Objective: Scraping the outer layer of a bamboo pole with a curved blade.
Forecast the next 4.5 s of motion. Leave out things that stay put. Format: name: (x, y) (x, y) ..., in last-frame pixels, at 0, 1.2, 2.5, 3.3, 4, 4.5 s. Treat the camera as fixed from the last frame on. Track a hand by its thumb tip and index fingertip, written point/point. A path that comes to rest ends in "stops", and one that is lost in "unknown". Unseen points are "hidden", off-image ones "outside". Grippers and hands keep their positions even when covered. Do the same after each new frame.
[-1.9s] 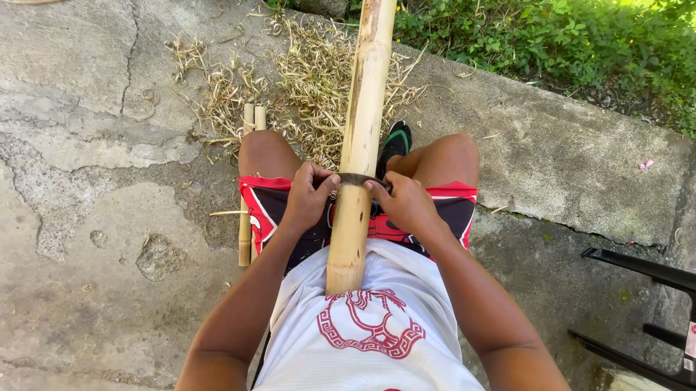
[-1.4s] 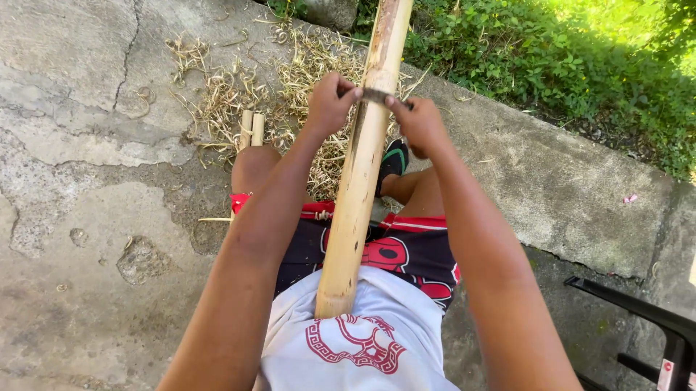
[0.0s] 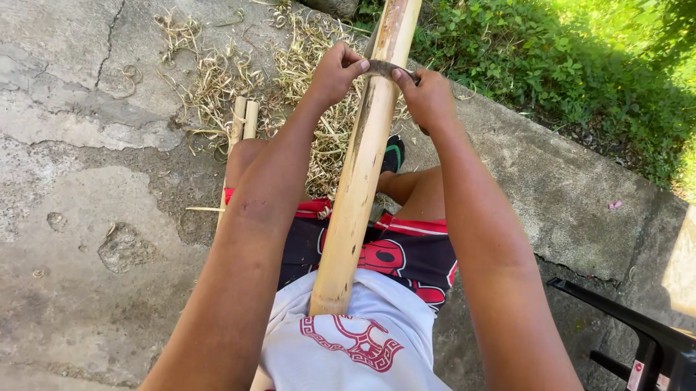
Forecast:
curved metal blade: (386, 70) (393, 72) (393, 65) (393, 61) (388, 103) (365, 184)
left hand: (366, 64)/(356, 63) (377, 64)/(364, 62) (379, 56)/(366, 49) (377, 51)/(362, 45) (369, 96)/(355, 90) (344, 178)/(330, 173)
right hand: (395, 75)/(409, 94) (405, 76)/(413, 104) (404, 73)/(407, 99) (404, 68)/(409, 92) (398, 112)/(406, 132) (377, 187)/(387, 198)

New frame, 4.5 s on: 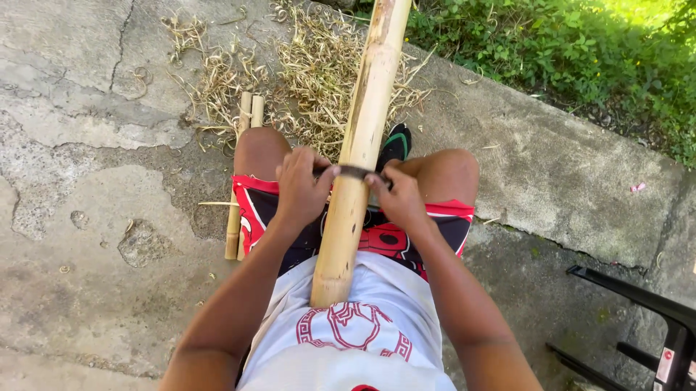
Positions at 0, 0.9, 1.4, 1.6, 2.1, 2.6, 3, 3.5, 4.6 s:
curved metal blade: (358, 173) (376, 80) (367, 120) (365, 140) (351, 249) (433, 216) (421, 164) (390, 90) (400, 56)
long thick bamboo pole: (362, 143) (362, 143) (362, 143) (362, 143) (362, 143) (376, 148) (380, 146) (377, 132) (377, 132)
left hand: (337, 167)/(324, 162) (357, 75)/(346, 75) (348, 116)/(336, 112) (343, 136)/(332, 132) (331, 248)/(316, 243) (359, 206)/(372, 217) (377, 200)/(379, 204) (373, 64)/(364, 66) (379, 49)/(367, 52)
right hand: (370, 175)/(381, 186) (385, 86)/(397, 104) (377, 127)/(394, 141) (374, 148)/(391, 161) (364, 254)/(374, 259) (445, 243)/(426, 261) (440, 191)/(424, 209) (406, 95)/(410, 118) (409, 63)/(423, 83)

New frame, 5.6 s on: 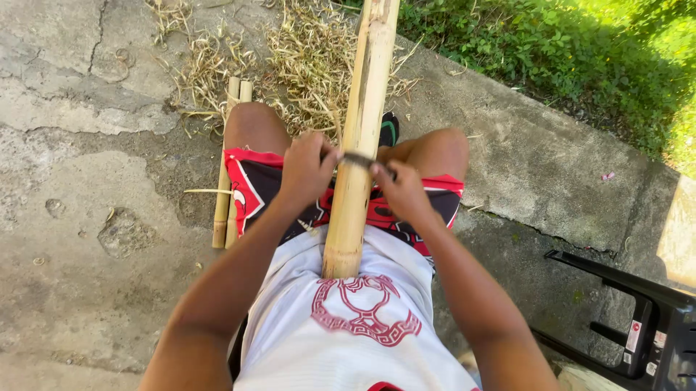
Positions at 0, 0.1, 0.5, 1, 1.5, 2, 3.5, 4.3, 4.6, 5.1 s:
curved metal blade: (362, 162) (362, 172) (374, 75) (383, 22) (380, 37) (373, 96) (366, 37) (367, 83) (365, 108) (360, 168)
left hand: (340, 150)/(328, 151) (341, 161)/(329, 157) (355, 65)/(342, 65) (365, 9)/(352, 12) (363, 26)/(350, 26) (353, 89)/(340, 88) (346, 34)/(337, 35) (345, 78)/(336, 79) (342, 103)/(333, 103) (338, 165)/(327, 162)
right hand: (376, 165)/(383, 174) (377, 173)/(382, 183) (387, 80)/(395, 102) (395, 26)/(400, 55) (391, 43)/(399, 67) (384, 105)/(401, 122) (375, 39)/(396, 64) (375, 88)/(395, 106) (374, 114)/(396, 129) (372, 176)/(381, 187)

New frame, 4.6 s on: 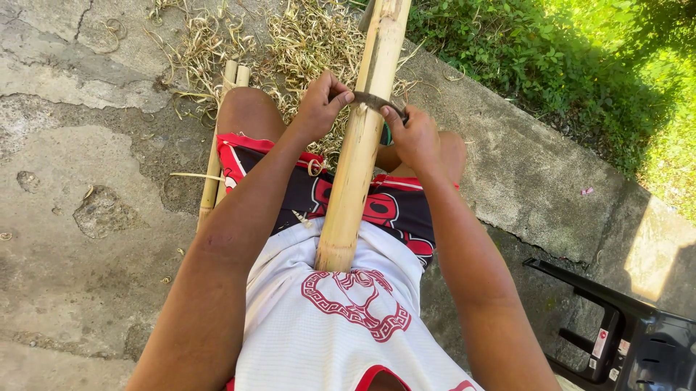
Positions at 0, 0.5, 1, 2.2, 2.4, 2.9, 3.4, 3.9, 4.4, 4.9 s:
curved metal blade: (374, 102) (364, 160) (381, 97) (382, 46) (382, 54) (379, 97) (367, 173) (386, 81) (391, 28) (386, 49)
left hand: (351, 94)/(342, 93) (343, 155)/(333, 151) (358, 92)/(347, 90) (362, 39)/(353, 40) (361, 49)/(352, 49) (356, 90)/(349, 89) (342, 169)/(333, 168) (364, 77)/(356, 76) (371, 26)/(361, 25) (366, 48)/(357, 47)
right hand: (384, 109)/(402, 126) (376, 169)/(383, 182) (392, 107)/(401, 126) (392, 50)/(407, 76) (392, 60)/(409, 84) (388, 104)/(405, 125) (379, 182)/(390, 195) (397, 90)/(407, 109) (400, 35)/(415, 51) (396, 58)/(409, 75)

